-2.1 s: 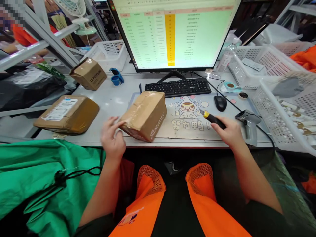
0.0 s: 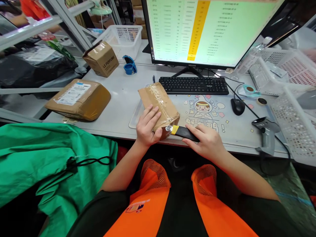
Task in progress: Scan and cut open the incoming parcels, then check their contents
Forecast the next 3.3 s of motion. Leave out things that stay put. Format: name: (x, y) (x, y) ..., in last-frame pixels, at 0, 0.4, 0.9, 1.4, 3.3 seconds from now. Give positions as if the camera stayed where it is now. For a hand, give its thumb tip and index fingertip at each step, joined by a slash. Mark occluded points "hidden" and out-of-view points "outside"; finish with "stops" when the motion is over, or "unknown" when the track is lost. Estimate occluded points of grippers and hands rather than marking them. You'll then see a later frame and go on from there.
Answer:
small taped cardboard box: (159, 109) (157, 111) (166, 110) (172, 114) (174, 120)
black and yellow utility knife: (183, 132) (227, 108) (179, 118) (217, 92) hidden
left hand: (161, 129)/(162, 113) (155, 129)/(159, 115) (159, 122)/(152, 114) (154, 126)/(152, 120) (171, 129)/(177, 112)
right hand: (183, 139)/(185, 127) (218, 114)/(222, 108) (180, 123)/(180, 111) (221, 95)/(224, 90) unknown

